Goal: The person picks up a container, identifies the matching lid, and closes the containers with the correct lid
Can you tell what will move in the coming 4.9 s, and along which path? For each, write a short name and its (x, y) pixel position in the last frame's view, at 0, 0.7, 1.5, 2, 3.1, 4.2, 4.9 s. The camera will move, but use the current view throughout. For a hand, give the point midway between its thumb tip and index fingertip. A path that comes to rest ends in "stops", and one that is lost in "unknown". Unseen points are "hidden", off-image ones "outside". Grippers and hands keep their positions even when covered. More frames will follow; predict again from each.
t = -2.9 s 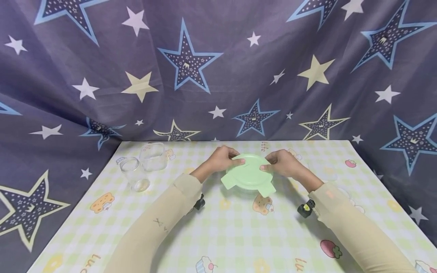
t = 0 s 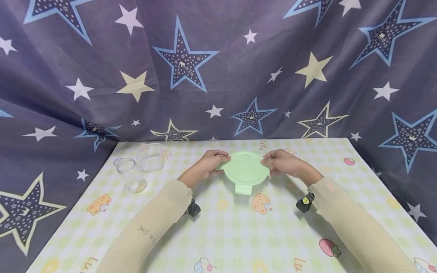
round glass container with green lid: (245, 170) (245, 169) (242, 168) (240, 168) (240, 168) (239, 167) (237, 167)
left hand: (225, 156) (224, 168) (221, 161) (221, 157) (217, 165) (217, 158) (221, 153)
right hand: (256, 162) (250, 157) (252, 162) (252, 166) (245, 153) (250, 161) (250, 170)

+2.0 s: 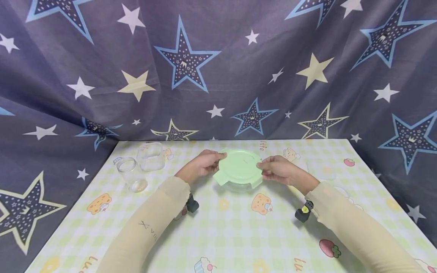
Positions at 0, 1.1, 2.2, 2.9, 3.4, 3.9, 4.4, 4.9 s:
left hand: (222, 157) (218, 165) (218, 158) (222, 153) (222, 153) (216, 155) (214, 162) (214, 167)
right hand: (253, 166) (246, 153) (250, 161) (250, 170) (250, 172) (249, 162) (245, 152) (240, 149)

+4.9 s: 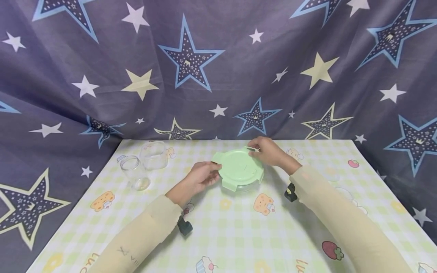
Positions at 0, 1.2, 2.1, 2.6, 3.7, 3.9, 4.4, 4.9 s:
left hand: (217, 166) (216, 168) (217, 168) (217, 167) (217, 157) stops

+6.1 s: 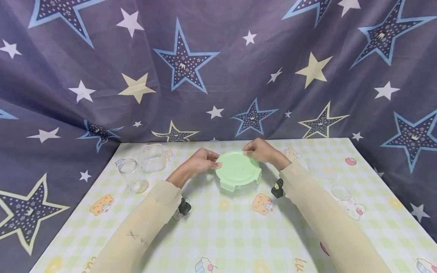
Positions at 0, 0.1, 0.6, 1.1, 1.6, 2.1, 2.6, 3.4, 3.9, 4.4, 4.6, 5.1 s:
round glass container with green lid: (238, 169) (237, 168) (238, 169) (237, 169) (236, 170) (236, 169) (237, 163) (238, 151) (237, 146) stops
left hand: (216, 161) (216, 161) (215, 159) (221, 173) (221, 183) (221, 184) (221, 176) (222, 162) (223, 156) (223, 157) (221, 158) (205, 157)
right hand: (237, 153) (238, 153) (237, 151) (238, 157) (238, 177) (240, 183) (240, 176) (241, 161) (240, 157) stops

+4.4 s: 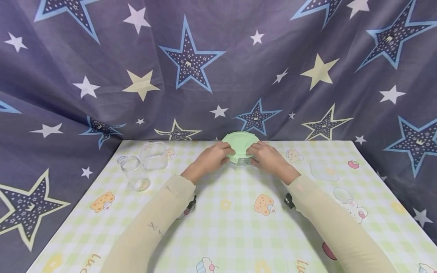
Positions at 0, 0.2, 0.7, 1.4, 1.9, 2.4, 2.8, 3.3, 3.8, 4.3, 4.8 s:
tall clear glass jar: (136, 174) (136, 174) (136, 174) (136, 174) (136, 174) (136, 174) (136, 174) (136, 174) (136, 174) (138, 174) (145, 170)
left hand: (226, 157) (224, 157) (208, 157) (184, 155) (164, 153) (145, 156) (132, 159) (129, 163) (130, 166) (131, 165) (138, 161)

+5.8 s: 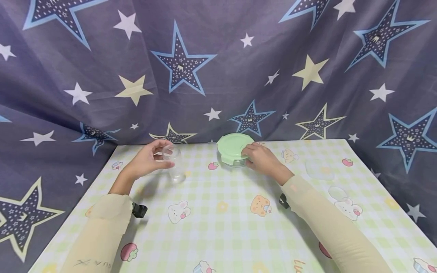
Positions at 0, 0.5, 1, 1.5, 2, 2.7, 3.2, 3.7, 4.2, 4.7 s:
tall clear glass jar: (174, 164) (195, 163) (213, 165) (224, 167) (232, 169) stops
left hand: (169, 154) (190, 155) (208, 159) (220, 159) (229, 161) (231, 164) stops
right hand: (239, 158) (239, 158) (239, 158) (239, 158) (239, 159) (238, 159) (238, 160) (241, 157) (263, 160) (289, 165)

